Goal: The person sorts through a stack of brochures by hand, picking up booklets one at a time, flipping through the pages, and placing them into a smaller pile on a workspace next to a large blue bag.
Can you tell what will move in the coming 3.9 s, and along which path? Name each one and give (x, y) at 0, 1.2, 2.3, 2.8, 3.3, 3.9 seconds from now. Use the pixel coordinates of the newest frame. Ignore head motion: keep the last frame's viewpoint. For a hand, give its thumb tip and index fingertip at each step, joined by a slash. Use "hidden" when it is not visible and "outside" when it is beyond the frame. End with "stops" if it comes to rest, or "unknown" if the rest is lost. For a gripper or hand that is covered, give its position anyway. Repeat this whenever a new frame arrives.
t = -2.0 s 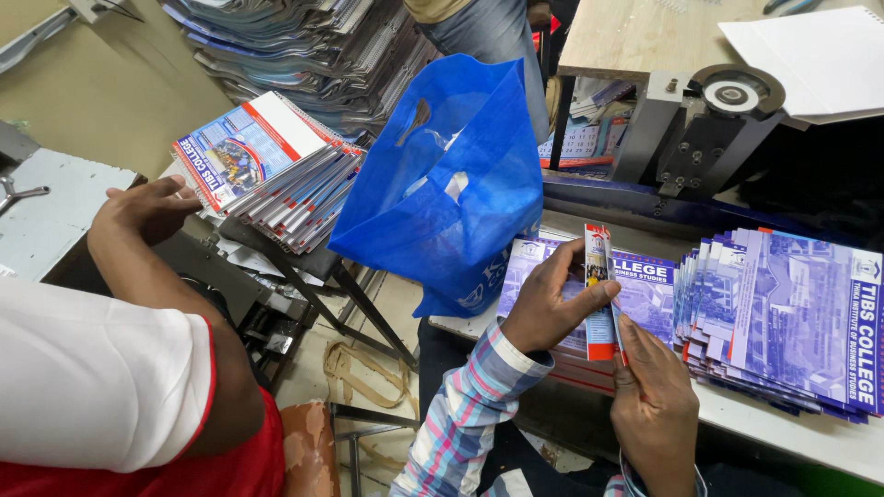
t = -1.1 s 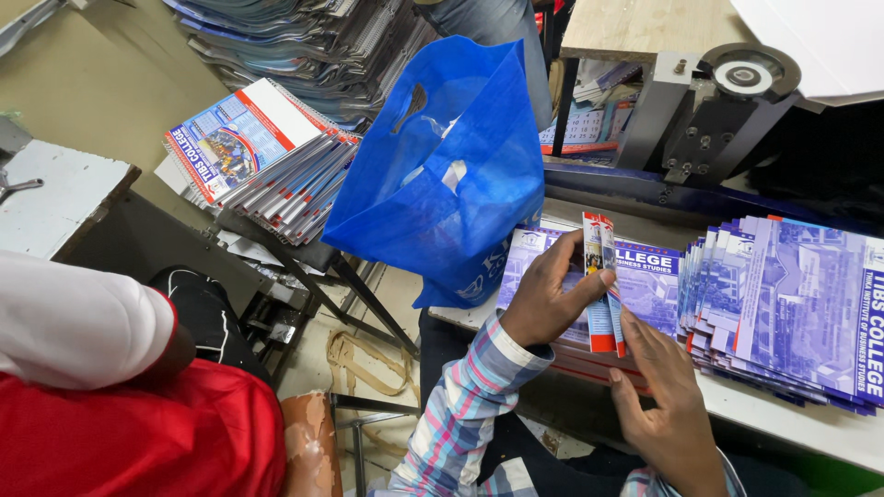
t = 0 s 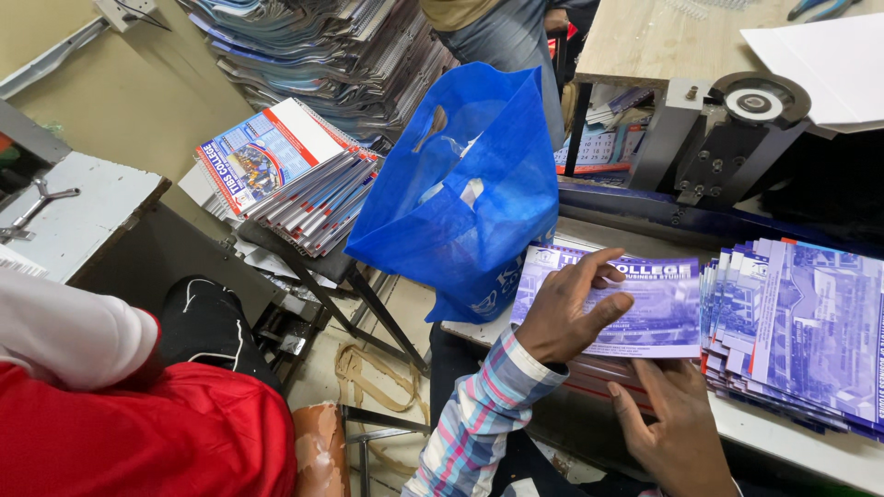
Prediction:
purple TIBS College booklet: (612, 304) (612, 302) (644, 296) (664, 336) (665, 338) (682, 341)
left hand: (623, 297)/(620, 252) (629, 322)/(628, 281) (577, 313)/(619, 294) (592, 372)/(549, 271) (567, 304)/(572, 287) (590, 309)/(579, 298)
right hand: (613, 390)/(629, 358) (616, 387)/(627, 357) (657, 386)/(650, 355) (721, 387)/(729, 365) (738, 361)/(745, 347) (737, 376)/(762, 357)

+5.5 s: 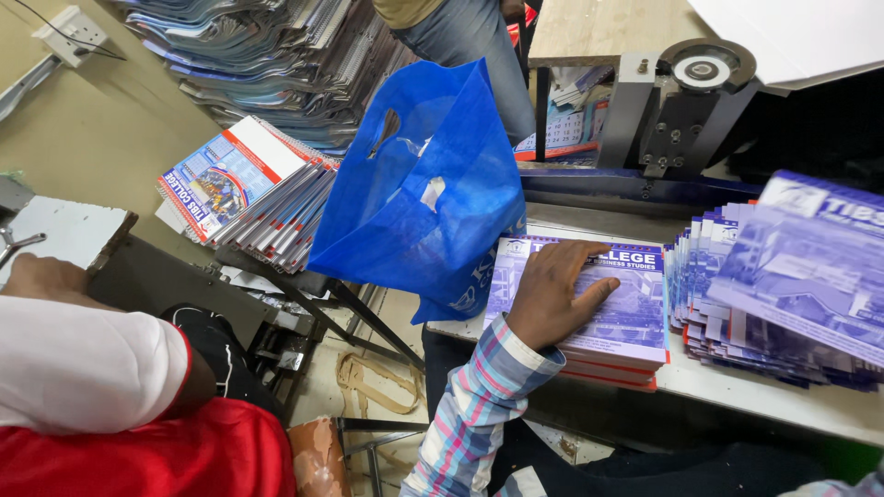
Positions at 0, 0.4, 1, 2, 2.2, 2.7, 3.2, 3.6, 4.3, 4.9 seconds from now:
purple TIBS College booklet: hidden hidden (799, 272) (775, 278) stops
purple TIBS College booklet: (580, 297) (580, 297) (580, 297) (580, 297) (580, 297) (580, 297) (580, 297) (556, 288) stops
left hand: (615, 284)/(607, 249) (615, 285)/(610, 253) (613, 282)/(606, 253) (613, 285)/(607, 257) (615, 284)/(608, 258) (615, 284)/(610, 257) (620, 299)/(617, 269) (617, 277)/(608, 260) (601, 265)/(588, 225) (606, 271)/(588, 224)

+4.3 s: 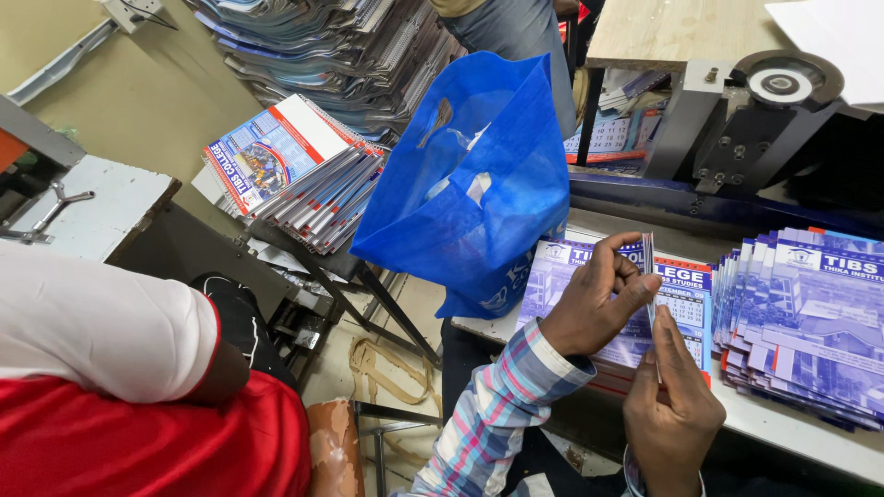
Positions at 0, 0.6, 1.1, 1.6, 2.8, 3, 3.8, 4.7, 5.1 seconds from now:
purple TIBS College booklet: (617, 304) (620, 302) (623, 306) (620, 305) (617, 308) (619, 306) (623, 305) (645, 297) (654, 336)
left hand: (655, 278)/(638, 235) (658, 285)/(638, 235) (648, 281)/(634, 245) (645, 281)/(632, 245) (629, 284)/(629, 245) (642, 281)/(630, 244) (637, 372)/(644, 317) (597, 318)/(637, 297) (618, 382)/(649, 356)
right hand: (649, 353)/(663, 316) (651, 354)/(668, 317) (647, 359)/(699, 317) (652, 368)/(711, 318) (655, 399)/(712, 333) (641, 416)/(662, 381) (667, 401)/(654, 379) (668, 392)/(678, 356) (728, 382)/(721, 344)

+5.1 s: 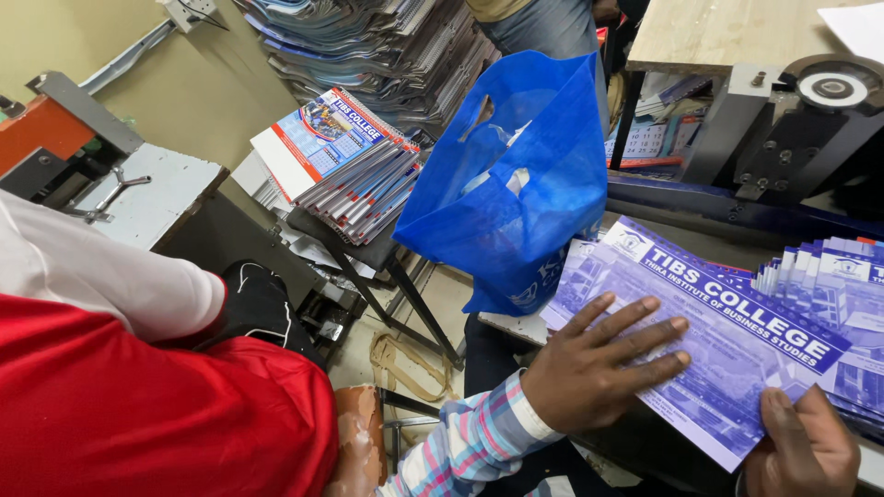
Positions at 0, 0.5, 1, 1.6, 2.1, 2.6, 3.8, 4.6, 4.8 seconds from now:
purple TIBS College booklet: (693, 338) (719, 353) (717, 337) (705, 335) (689, 385) outside outside outside outside
left hand: (652, 383)/(687, 356) (589, 319)/(605, 302) (617, 310)/(606, 295) (615, 304)/(609, 282) (598, 337)/(595, 329) (676, 296)/(681, 265) (679, 321)/(679, 296) (696, 315)/(681, 284) (691, 303)/(672, 283)
right hand: (770, 389)/(764, 351) (818, 396)/(803, 424) (797, 380)/(820, 355) (777, 367)/(782, 361) (740, 444)/(738, 391) outside outside (708, 371)/(752, 342) (707, 368)/(756, 335)

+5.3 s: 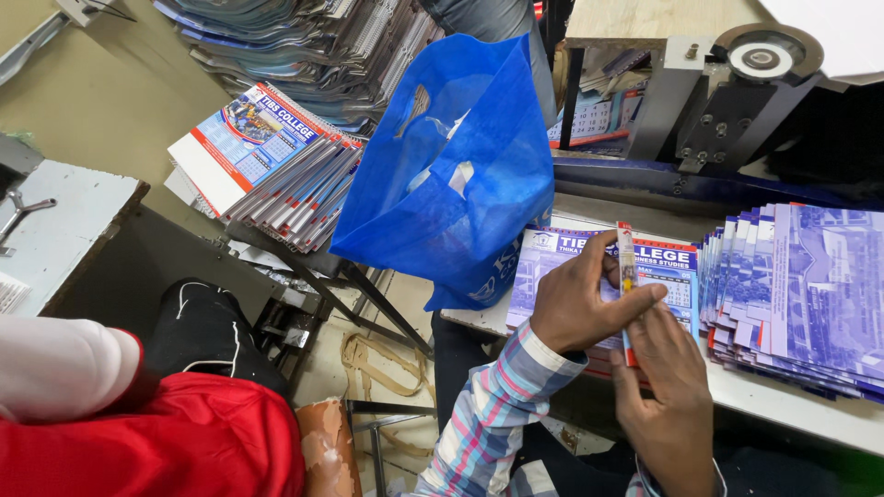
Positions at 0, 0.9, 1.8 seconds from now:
left hand: (658, 290)/(622, 242) (636, 283)/(611, 243) (638, 287)/(615, 247)
right hand: (611, 361)/(633, 307) (613, 372)/(636, 313) (667, 345)/(698, 315)

